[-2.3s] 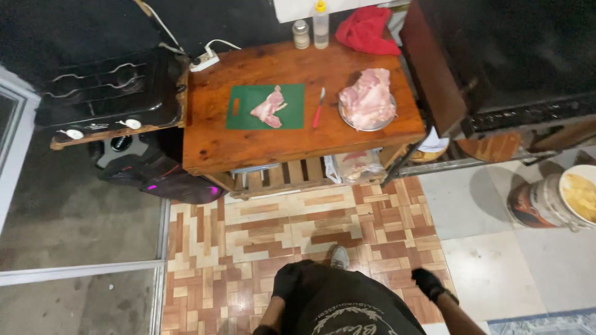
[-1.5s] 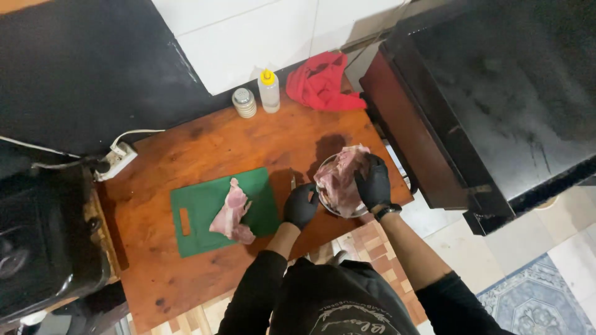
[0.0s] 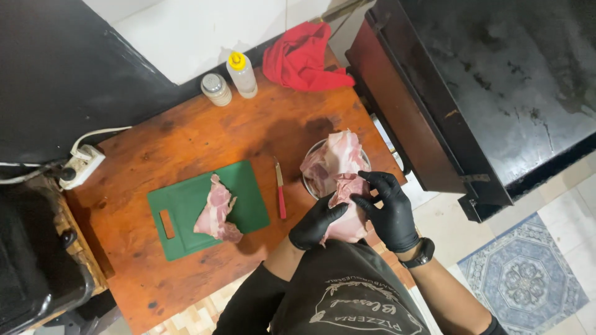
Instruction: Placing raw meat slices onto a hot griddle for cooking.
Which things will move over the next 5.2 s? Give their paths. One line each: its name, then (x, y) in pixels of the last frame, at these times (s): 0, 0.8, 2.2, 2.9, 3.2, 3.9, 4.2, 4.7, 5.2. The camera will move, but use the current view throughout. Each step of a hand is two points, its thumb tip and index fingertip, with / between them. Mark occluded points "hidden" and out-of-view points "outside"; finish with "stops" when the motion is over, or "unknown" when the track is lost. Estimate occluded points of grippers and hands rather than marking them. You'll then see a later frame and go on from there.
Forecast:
raw bacon slice: (348, 207) (486, 251) (542, 199) (561, 154) stops
raw bacon slice: hidden hidden hidden hidden (544, 253) (561, 257) outside (505, 107) (543, 115)
stack of raw bacon slices: (347, 210) (367, 236) (416, 299) (449, 264) (507, 246) (508, 241) (453, 256) (444, 253) (477, 245)
left hand: (344, 205)/(357, 190) (363, 231)/(363, 211) (413, 305)/(404, 286) (445, 270)/(434, 251) (488, 257)/(480, 238) (500, 247)/(491, 223) (459, 259)/(440, 242) (448, 255)/(433, 243) (477, 259)/(456, 241)
right hand: (352, 202)/(360, 176) (508, 228)/(510, 217) (559, 187)/(568, 179) (565, 170)/(571, 158) (547, 242)/(542, 230) (567, 254)/(567, 251) (576, 201)/(571, 188) (488, 81)/(490, 70) (529, 200)/(525, 190)

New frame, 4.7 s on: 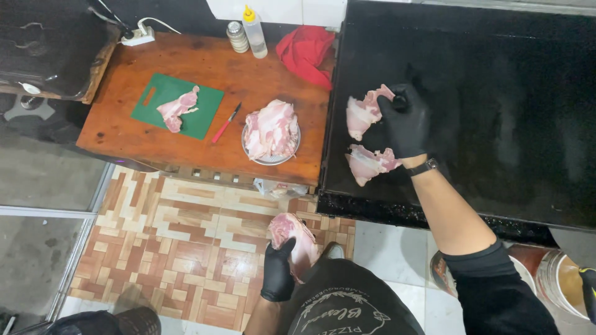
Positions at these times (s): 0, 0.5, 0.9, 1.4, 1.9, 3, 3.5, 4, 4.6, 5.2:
raw bacon slice: (365, 111) (380, 123) stops
raw bacon slice: hidden hidden (330, 233) (332, 231) (314, 243) (371, 91) (378, 85) stops
raw bacon slice: hidden hidden hidden hidden hidden hidden hidden (336, 224) (373, 231) (374, 49)
stack of raw bacon slices: (294, 242) (312, 240) (330, 236) (334, 239) (311, 234) (306, 231) (310, 231) (334, 221) (294, 222) (297, 228)
left hand: (291, 239)/(293, 228) (294, 236)/(301, 228) (316, 242)/(326, 231) (328, 246)/(340, 232) (301, 228)/(323, 222) (298, 231)/(300, 217) (290, 242)/(297, 233) (332, 239)/(329, 221) (292, 225)/(291, 206) (294, 230)/(286, 218)
right hand: (381, 101)/(386, 93) (353, 207)/(354, 195) (337, 232)/(341, 204) (342, 238)/(341, 211) (332, 250)/(328, 237) (392, 70)/(396, 66) (378, 123)/(376, 113) (338, 211)/(330, 192) (381, 197)/(376, 182) (390, 20)/(393, 13)

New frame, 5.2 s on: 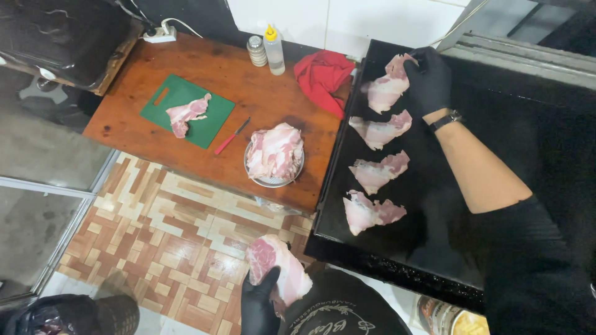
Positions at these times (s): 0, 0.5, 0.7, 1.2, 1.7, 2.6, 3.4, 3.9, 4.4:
raw bacon slice: (387, 87) (388, 92) (393, 88) (398, 95) stops
raw bacon slice: hidden hidden hidden (299, 275) (309, 298) (361, 334) (424, 232) (425, 229) (435, 239)
raw bacon slice: hidden hidden hidden hidden hidden hidden (339, 302) (340, 298) (378, 305)
stack of raw bacon slices: (278, 267) (287, 265) (291, 270) (297, 277) (307, 303) (356, 303) hidden hidden hidden
left hand: (274, 270)/(269, 253) (282, 268)/(280, 252) (279, 272)/(279, 255) (286, 284)/(293, 262) (303, 312)/(316, 288) (348, 302)/(366, 289) (336, 303)/(340, 284) (340, 300)/(343, 282) (370, 306)/(371, 293)
right hand: (407, 62)/(412, 56) (414, 79)/(422, 71) (414, 82)/(424, 78) (301, 273)/(299, 247) (318, 298)/(322, 277) outside (457, 223)/(460, 216) (459, 229)/(467, 225) (392, 296)/(396, 274)

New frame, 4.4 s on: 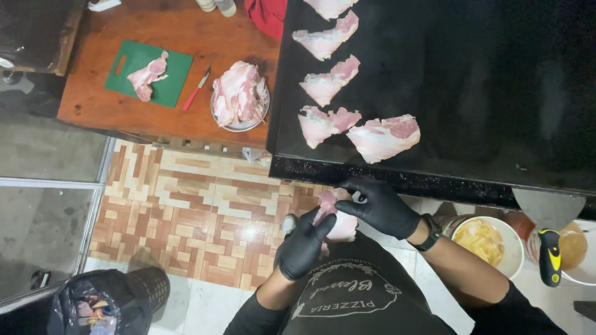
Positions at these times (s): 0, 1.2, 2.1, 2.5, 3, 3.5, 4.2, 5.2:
raw bacon slice: (336, 216) (379, 87) (379, 95) stops
stack of raw bacon slices: hidden (234, 98) (234, 98) (234, 98) (249, 93) (251, 98) (232, 93) (213, 123)
left hand: (326, 216)/(331, 208) (318, 217)/(326, 208) (298, 217)/(307, 210) (239, 147)/(243, 143) (255, 93)/(243, 76) (259, 100)/(250, 83) (239, 104)/(237, 93) (222, 126)/(234, 119)
right hand: (341, 202)/(344, 182) (382, 83)/(386, 75) (382, 111)/(389, 96) (303, 229)/(300, 216) (259, 202)/(258, 191) (231, 190)/(230, 178) (227, 184)/(226, 176) (226, 119)/(236, 103)

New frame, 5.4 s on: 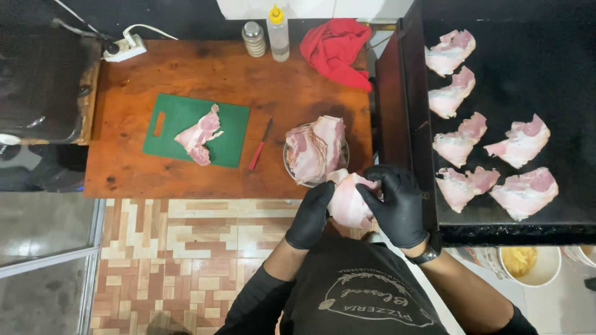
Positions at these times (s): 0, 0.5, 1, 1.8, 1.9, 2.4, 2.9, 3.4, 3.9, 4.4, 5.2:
raw bacon slice: (352, 198) (389, 223) (448, 254) (564, 135) (535, 117) (480, 86) (495, 92) stops
raw bacon slice: hidden hidden hidden hidden hidden hidden hidden (470, 242) (478, 250) (463, 241) (504, 54)
stack of raw bacon slices: (352, 199) (399, 226) (474, 250) (455, 255) (449, 258) (434, 255) (445, 247) (515, 251) (517, 258) (493, 244) (442, 252)
left hand: (332, 186)/(347, 184) (364, 207)/(384, 200) (422, 238)/(440, 223) (400, 258)/(402, 236) (392, 262)/(396, 239) (382, 262)/(387, 244) (392, 253)/(398, 235) (441, 245)/(441, 232) (460, 238)/(474, 224) (454, 237)/(453, 222) (401, 257)/(394, 236)
right hand: (360, 188)/(368, 175) (407, 208)/(399, 197) (479, 252)/(476, 248) (562, 105)/(573, 93) (541, 89)/(551, 78) (501, 59)/(506, 54) (505, 71)/(522, 55) (497, 245)/(482, 222) (500, 242)/(490, 233) (510, 261)/(506, 254) (529, 40)/(532, 27)

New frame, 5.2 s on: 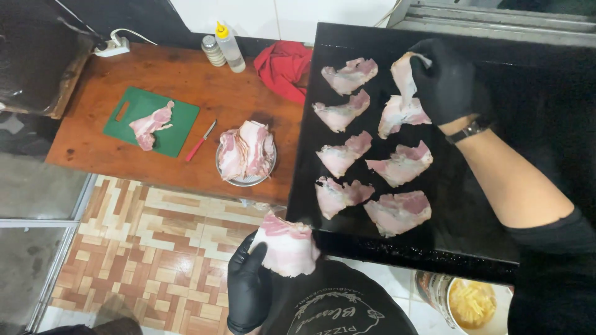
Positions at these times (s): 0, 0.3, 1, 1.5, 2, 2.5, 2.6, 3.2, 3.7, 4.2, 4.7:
raw bacon slice: (405, 76) (404, 56) (424, 84) stops
raw bacon slice: hidden hidden hidden (315, 264) (310, 299) (366, 305) (400, 307) (450, 222) (485, 236) stops
raw bacon slice: hidden hidden hidden hidden hidden (343, 267) (341, 264) (345, 276) (386, 286) (435, 210) (441, 177)
stack of raw bacon slices: (286, 246) (281, 247) (328, 240) hidden hidden hidden hidden hidden hidden hidden hidden
left hand: (263, 248)/(269, 229) (258, 248)/(264, 230) (299, 242)/(315, 226) (290, 256)/(309, 240) (310, 282)/(324, 275) (329, 264)/(335, 259) (325, 258)/(330, 252) (336, 276)/(340, 266) (377, 288)/(381, 276) (359, 288)/(359, 267) (353, 291)/(355, 275)
right hand: (415, 63)/(415, 51) (430, 39)/(434, 33) (374, 170)/(368, 148) (343, 254)/(321, 241) (331, 316)/(319, 296) (386, 334)/(378, 315) (419, 323)/(415, 307) (475, 221)/(477, 212) (429, 275)/(438, 241) (439, 208)/(440, 195) (456, 171)/(461, 162)

